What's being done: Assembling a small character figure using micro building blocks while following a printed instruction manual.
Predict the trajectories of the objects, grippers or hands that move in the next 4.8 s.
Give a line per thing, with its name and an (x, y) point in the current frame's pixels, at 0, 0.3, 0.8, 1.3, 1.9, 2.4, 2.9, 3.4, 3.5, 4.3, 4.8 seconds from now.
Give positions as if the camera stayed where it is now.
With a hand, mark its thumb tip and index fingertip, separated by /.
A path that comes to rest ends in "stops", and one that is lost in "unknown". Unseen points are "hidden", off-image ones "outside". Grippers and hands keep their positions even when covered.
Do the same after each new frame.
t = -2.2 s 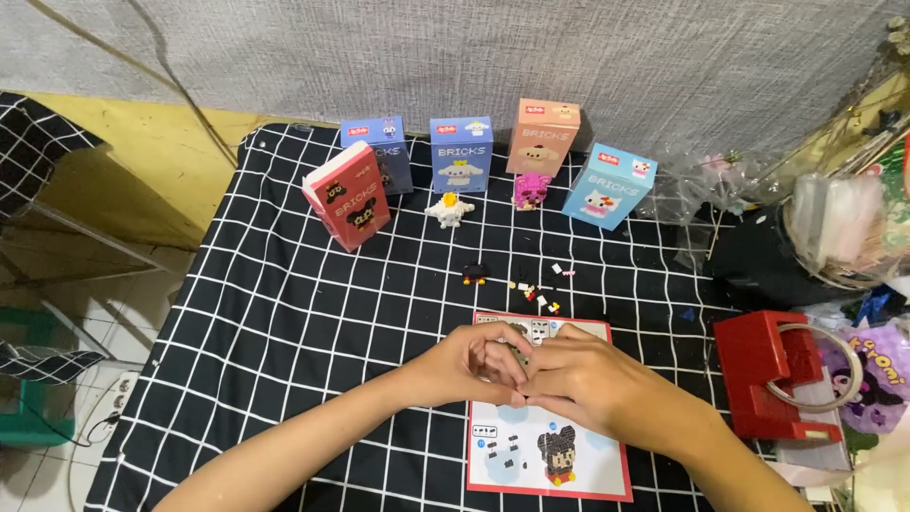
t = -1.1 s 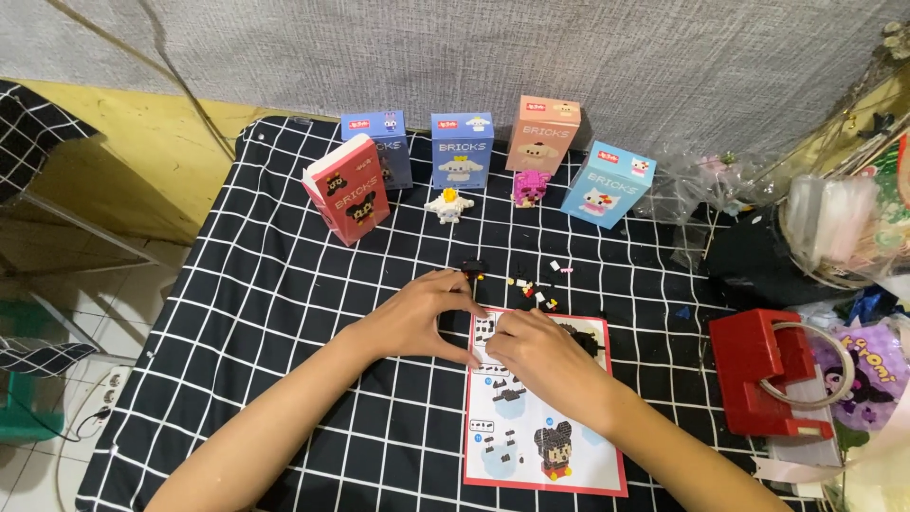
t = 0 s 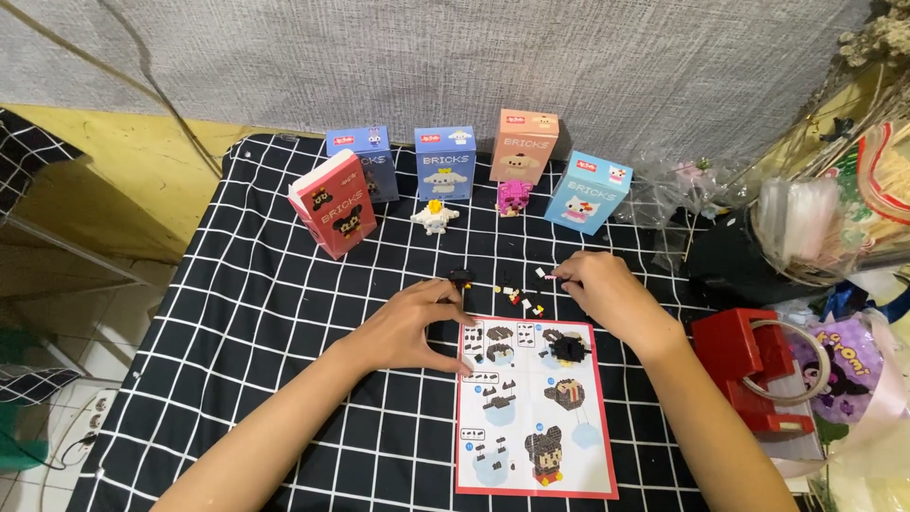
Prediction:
right hand: (567, 284)/(559, 277) (556, 293)/(547, 284) (536, 321)/(533, 322) (534, 305)/(529, 305) (560, 311)/(549, 305) (552, 315)/(543, 308) (552, 314)/(548, 312) (552, 310)/(549, 311) (552, 308)/(550, 310) (558, 314)/(556, 311) (535, 283)/(530, 281)

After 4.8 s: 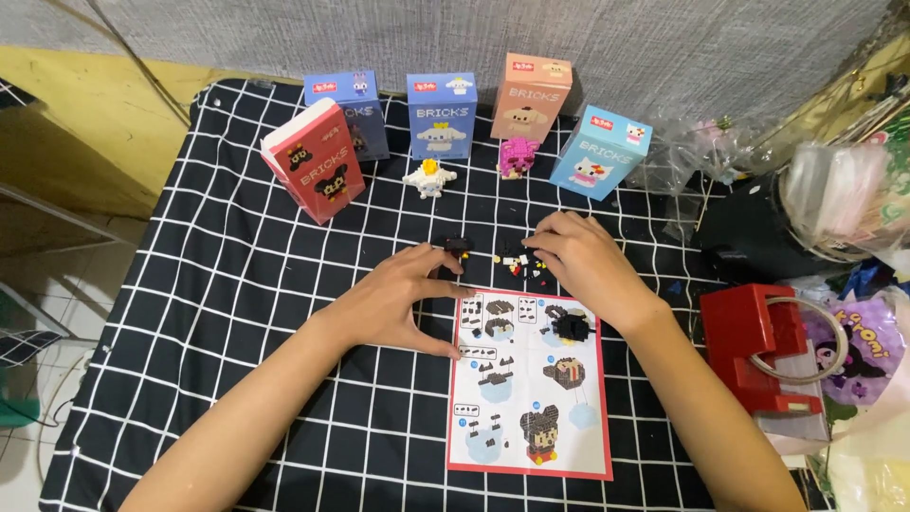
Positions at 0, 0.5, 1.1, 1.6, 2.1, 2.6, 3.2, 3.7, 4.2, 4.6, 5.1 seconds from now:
left hand: (461, 365)/(465, 297) (460, 361)/(465, 297) (460, 359)/(463, 296) (457, 359)/(462, 296) (458, 360)/(461, 297) (457, 361)/(460, 299) (457, 362)/(460, 299) (457, 362)/(460, 299) (465, 358)/(476, 298) (473, 311)/(481, 308) (460, 319)/(454, 321)
right hand: (538, 253)/(532, 251) (532, 258)/(530, 255) (498, 243)/(493, 242) (512, 250)/(512, 248) (519, 259)/(517, 256) (515, 254)/(507, 248) (518, 258)/(514, 256) (507, 355)/(500, 356) (543, 310)/(531, 310) (572, 267)/(565, 267) (565, 286)/(557, 286)

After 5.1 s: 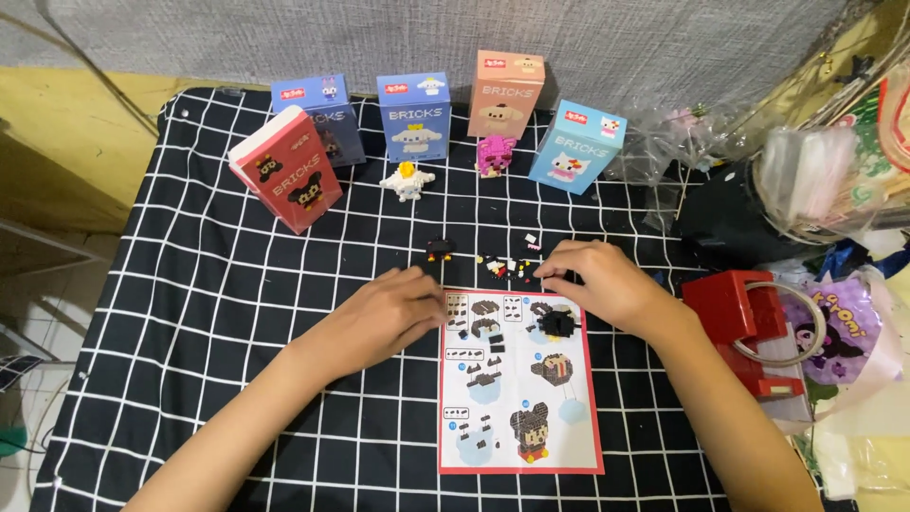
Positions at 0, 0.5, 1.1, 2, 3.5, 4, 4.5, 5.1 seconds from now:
tiny black micro brick: hidden (529, 287) (469, 328) (465, 336) (463, 337) (461, 334) stops
left hand: (445, 323)/(439, 325) (447, 346)/(449, 350) (454, 350)/(457, 334) (452, 347)/(447, 341) (440, 331)/(435, 334) (442, 332)/(435, 337) (451, 337)/(454, 331) (452, 336)/(456, 325)
right hand: (548, 283)/(541, 284) (531, 296)/(535, 293) (481, 331)/(480, 336) (475, 337)/(471, 343) (471, 341)/(469, 346) (467, 338)/(465, 343) (468, 331)/(463, 337) (490, 312)/(477, 306)

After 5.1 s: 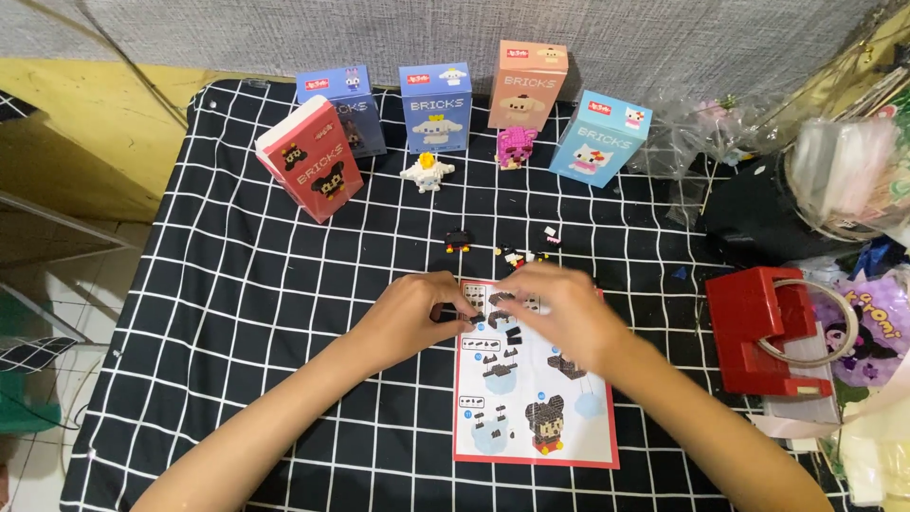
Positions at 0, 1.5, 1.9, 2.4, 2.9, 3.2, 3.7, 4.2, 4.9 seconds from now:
left hand: (468, 325)/(473, 314) (477, 359)/(469, 303) (473, 363)/(467, 301) (467, 369)/(468, 298) stops
right hand: (508, 302)/(494, 296) (534, 274)/(534, 271) (536, 275)/(536, 273) (507, 326)/(507, 327) (541, 277)/(539, 275) (526, 273)/(524, 271) (546, 275)/(548, 272) (539, 266)/(539, 266) (534, 263)/(534, 262)

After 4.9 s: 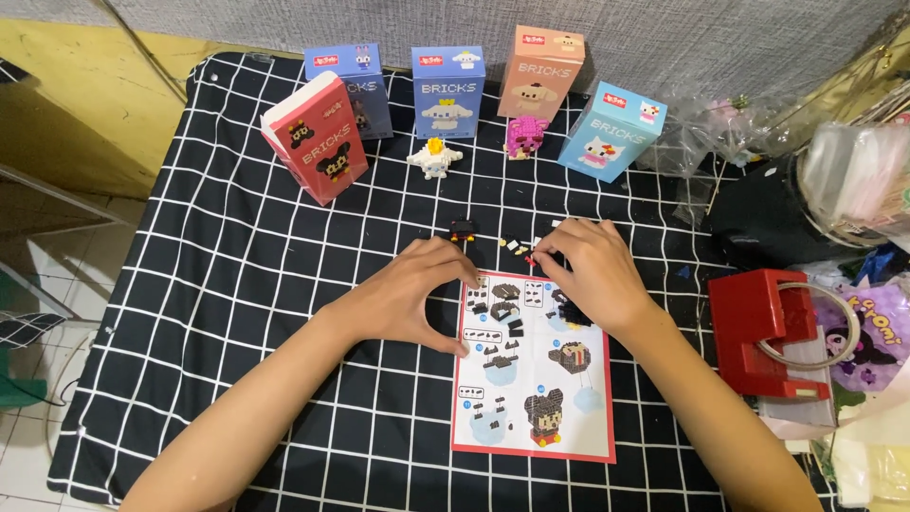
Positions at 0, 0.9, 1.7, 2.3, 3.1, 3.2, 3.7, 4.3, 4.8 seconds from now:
right hand: (540, 256)/(540, 256) (510, 233)/(509, 236) (550, 260)/(542, 262) (566, 236)/(558, 239) (568, 243)/(554, 247) (564, 245)/(552, 249) (571, 235)/(564, 236) (549, 244)/(549, 246) (514, 257)/(514, 264)

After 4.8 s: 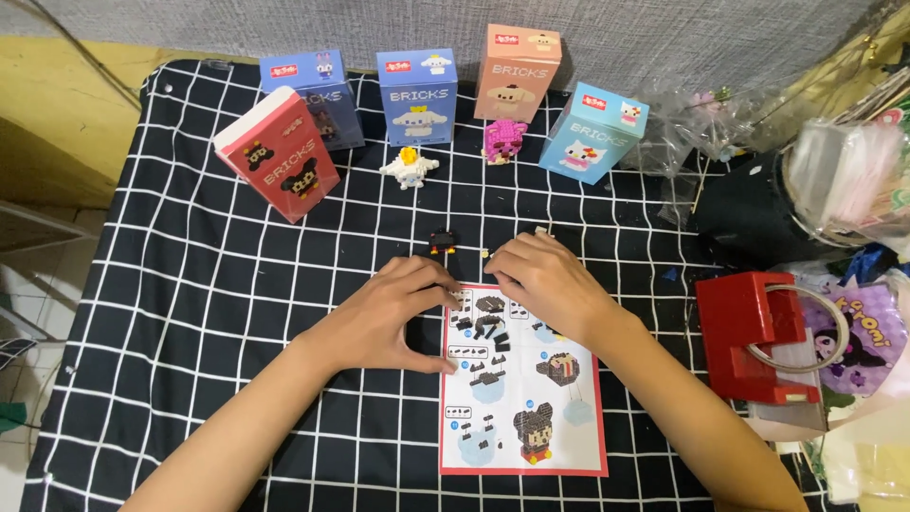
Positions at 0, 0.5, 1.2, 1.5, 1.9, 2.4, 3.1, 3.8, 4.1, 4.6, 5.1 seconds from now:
left hand: (455, 376)/(449, 313) (452, 383)/(447, 314) (453, 376)/(456, 317) (459, 374)/(456, 317) (458, 344)/(457, 319) (462, 334)/(459, 325) (461, 334)/(458, 323) (454, 327)/(463, 312) (458, 327)/(464, 313) (462, 321)/(465, 293) (458, 321)/(463, 282)
right hand: (496, 271)/(497, 278) (497, 275)/(493, 274) (517, 386)/(509, 389) (527, 380)/(507, 365) (543, 338)/(537, 332) (501, 324)/(503, 326) (499, 319)/(495, 323) (496, 322)/(486, 327) (494, 322)/(485, 327) (486, 321)/(471, 324) (481, 321)/(467, 327)

